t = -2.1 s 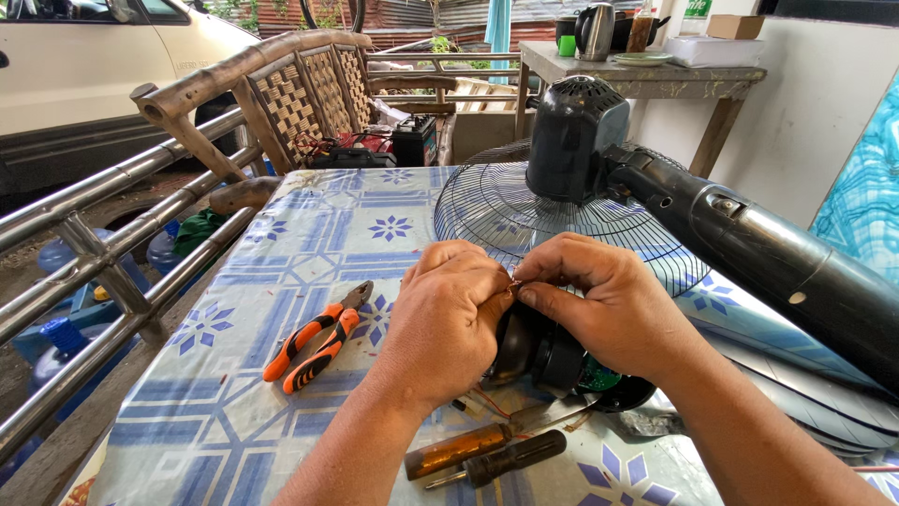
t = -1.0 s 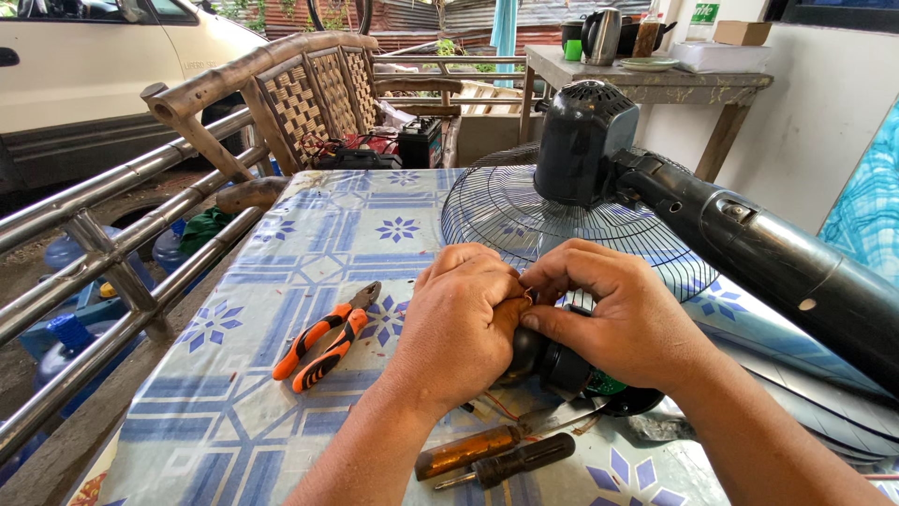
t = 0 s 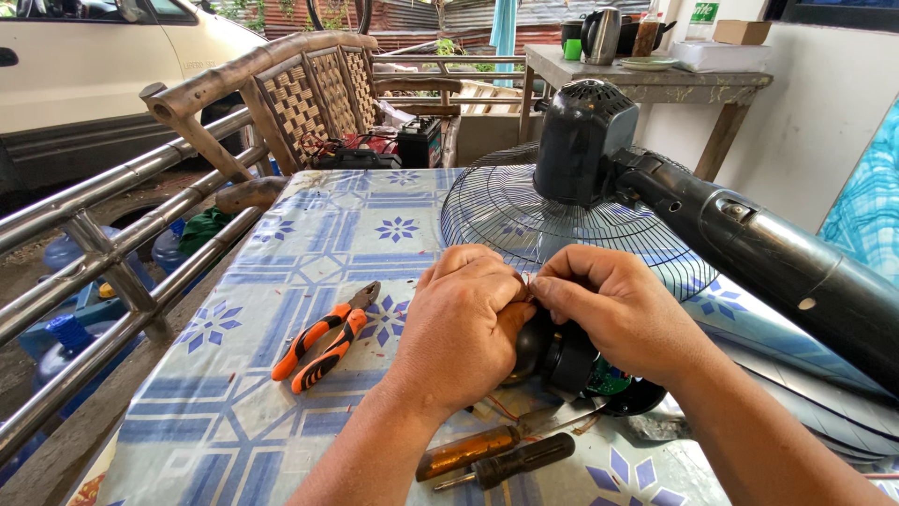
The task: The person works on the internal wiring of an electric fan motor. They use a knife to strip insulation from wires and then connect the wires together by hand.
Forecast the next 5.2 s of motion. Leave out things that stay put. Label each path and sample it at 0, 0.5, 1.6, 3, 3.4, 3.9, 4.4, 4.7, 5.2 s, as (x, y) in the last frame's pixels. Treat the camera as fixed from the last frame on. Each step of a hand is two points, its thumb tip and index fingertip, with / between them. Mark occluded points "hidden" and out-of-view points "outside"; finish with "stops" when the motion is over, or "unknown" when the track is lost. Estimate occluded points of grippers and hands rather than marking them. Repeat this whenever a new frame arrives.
round black wired unit with white dome: (508, 351) (510, 353) (507, 351) (506, 351) (507, 352) (504, 348) (465, 320) (450, 315) (458, 282)
black housing with green circuit board: (570, 365) (570, 365) (570, 365) (570, 365) (570, 365) (570, 365) (559, 347) (550, 337) (553, 336)
left hand: (523, 308)/(520, 309) (522, 313)/(515, 316) (522, 308)/(510, 315) (515, 315)/(515, 317) (514, 312)/(512, 311) (510, 295)/(508, 303) (474, 265)/(468, 269) (451, 260)/(447, 263) (476, 287)/(465, 234)
right hand: (541, 282)/(540, 303) (542, 282)/(553, 323) (536, 299)/(540, 292) (544, 311)/(540, 288) (537, 294)/(538, 297) (541, 294)/(530, 277) (514, 333)/(514, 268) (516, 323)/(512, 286) (496, 353)/(492, 282)

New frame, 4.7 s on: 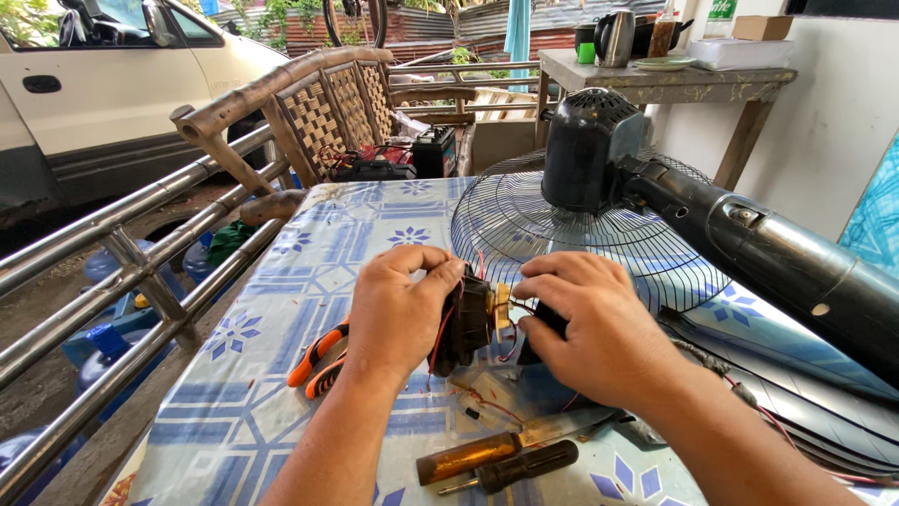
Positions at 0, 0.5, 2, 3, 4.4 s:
round black wired unit with white dome: (458, 320) (465, 288) (461, 292) (457, 288) (456, 283)
black housing with green circuit board: (555, 342) (558, 341) (568, 361) (558, 359) (540, 353)
left hand: (458, 267)/(454, 270) (483, 293)/(472, 242) (433, 307)/(439, 250) (433, 297)/(432, 248) (426, 298)/(418, 282)
right hand: (522, 328)/(518, 292) (503, 358)/(498, 288) (527, 295)/(551, 310) (533, 274)/(529, 246) (489, 328)/(495, 259)

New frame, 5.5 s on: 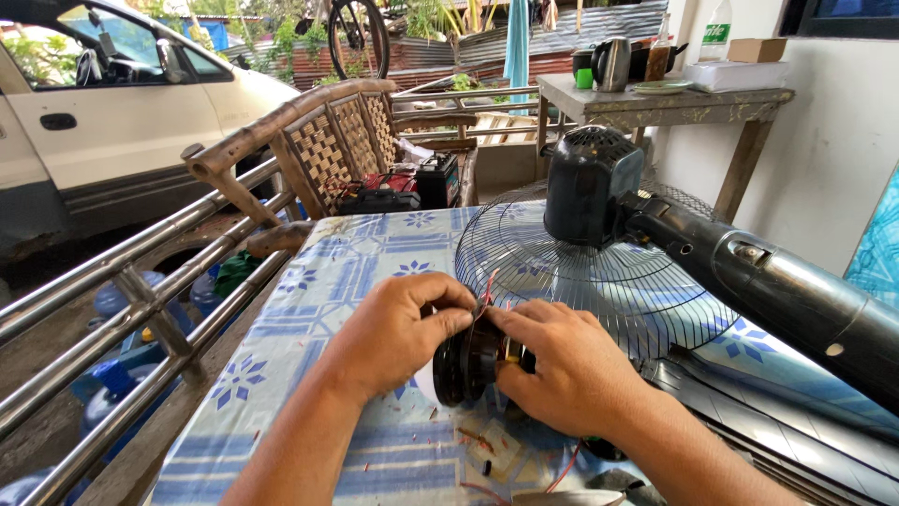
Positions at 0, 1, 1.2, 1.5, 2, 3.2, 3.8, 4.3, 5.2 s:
round black wired unit with white dome: (455, 360) (478, 342) (484, 334) (486, 336) (485, 330) (490, 333) (492, 330) (486, 332) (489, 344)
black housing with green circuit board: (541, 401) (537, 377) (534, 374) (539, 376) (550, 380) (558, 398) (558, 398) (564, 397) (569, 399)
left hand: (467, 321)/(470, 311) (468, 327)/(473, 323) (474, 329)/(476, 325) (479, 330)/(484, 324) (469, 307)/(473, 296) (485, 338)/(486, 330) (490, 359)/(496, 343) (483, 333)/(483, 330) (471, 323)/(472, 315)
right hand: (507, 374)/(493, 309) (526, 366)/(508, 313) (510, 369)/(509, 325) (504, 376)/(510, 316) (502, 374)/(509, 313) (513, 339)/(510, 326) (530, 330)/(519, 324) (524, 345)/(528, 303) (514, 343)/(507, 326)

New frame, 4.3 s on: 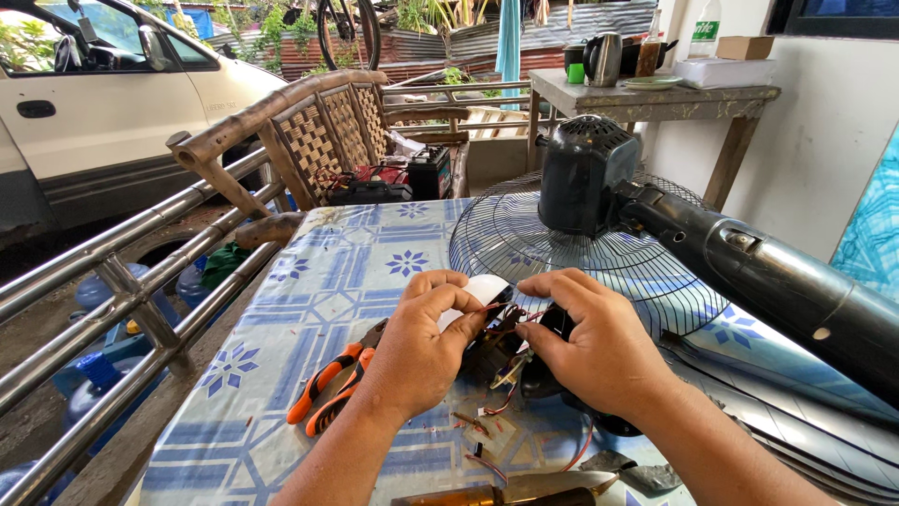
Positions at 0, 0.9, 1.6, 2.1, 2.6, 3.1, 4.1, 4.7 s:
round black wired unit with white dome: (482, 319) (485, 330) (478, 345) (475, 341) (477, 342) (487, 336) (493, 328) (483, 330)
knife with amber handle: (503, 492) (503, 492) (510, 496) (497, 431) (469, 342) (493, 337) (487, 317) (481, 315)
dark-handled screwdriver: (551, 500) (551, 500) outside hidden hidden hidden hidden hidden
left hand: (479, 320)/(479, 317) (468, 309)/(469, 301) outside/(483, 490) (469, 441)/(481, 432) (479, 360)/(473, 353) (495, 357)/(486, 303) (483, 337)/(487, 293) (485, 331)/(484, 285)
right hand: (520, 331)/(523, 291) (510, 329)/(503, 313) (504, 332)/(508, 325) (505, 329)/(505, 321) (503, 329)/(509, 323) (519, 320)/(511, 318) (510, 308)/(501, 313) (510, 308)/(494, 305)

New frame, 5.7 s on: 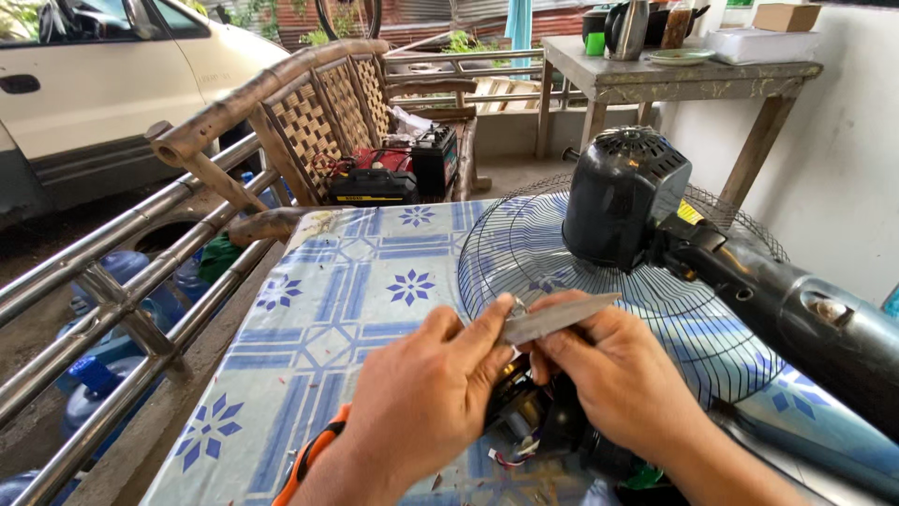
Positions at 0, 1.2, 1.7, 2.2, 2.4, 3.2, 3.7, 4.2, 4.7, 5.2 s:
round black wired unit with white dome: (506, 374) (523, 383) (525, 383) (525, 384) (526, 383) (527, 383) (523, 374) stops
knife with amber handle: (501, 333) (509, 347) (512, 349) (512, 352) (512, 355) (514, 354) (518, 356) stops
left hand: (503, 355)/(501, 301) (520, 370)/(503, 357) (522, 374)/(505, 348) (520, 372)/(506, 356) (523, 377)/(507, 365) (520, 373)/(509, 370) (527, 379)/(516, 370) (527, 382)/(518, 380) (524, 378)/(519, 371) (522, 376)/(520, 369)
right hand: (537, 331)/(517, 341) (535, 345)/(518, 346) (537, 350)/(520, 344) (538, 351)/(520, 348) (538, 353)/(524, 349) (541, 351)/(526, 348) (544, 352)/(527, 356) (548, 346)/(533, 349) stops

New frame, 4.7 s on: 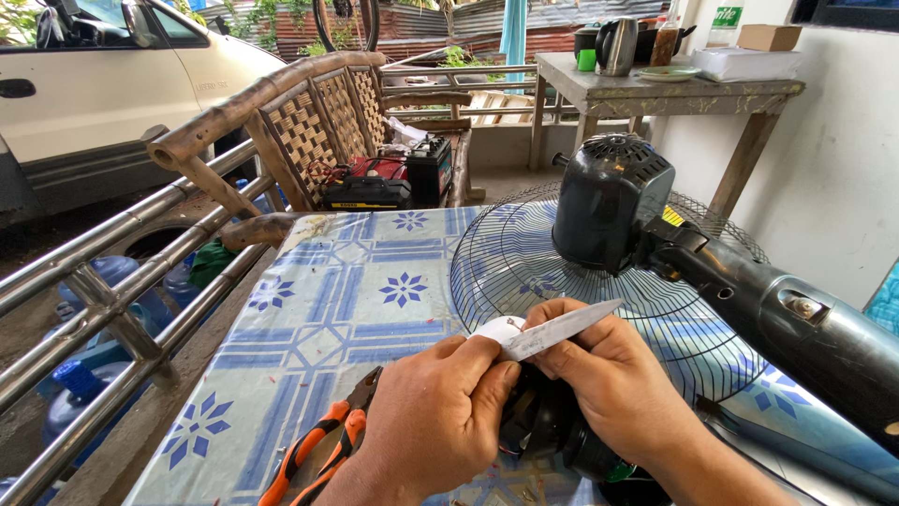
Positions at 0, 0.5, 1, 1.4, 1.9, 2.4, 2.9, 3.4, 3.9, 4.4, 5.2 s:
round black wired unit with white dome: (511, 363) (512, 362) (487, 372) (491, 375) (500, 366) (498, 360) (499, 357) (496, 360) (499, 355) (492, 360) (492, 361)
knife with amber handle: (507, 350) (510, 350) (470, 313) (458, 328) (500, 360) (507, 359) (505, 358) (502, 364) (502, 362) (491, 364) (449, 350)
left hand: (512, 366)/(508, 361) (510, 364)/(509, 358) (486, 326)/(490, 347) (490, 333)/(485, 340) (505, 379)/(500, 369) (509, 380)/(506, 371) (506, 374)/(504, 372) (504, 382)/(500, 382) (502, 376)/(495, 386) (495, 370)/(490, 386) (491, 354)/(491, 344)
right hand: (534, 336)/(522, 342) (536, 338)/(520, 343) (525, 339)/(515, 348) (514, 345)/(505, 343) (530, 331)/(515, 328) (531, 339)/(517, 333) (533, 338)/(515, 330) (534, 340)/(520, 326) (535, 335)/(520, 331) (519, 345)/(503, 340) (517, 359)/(504, 352)

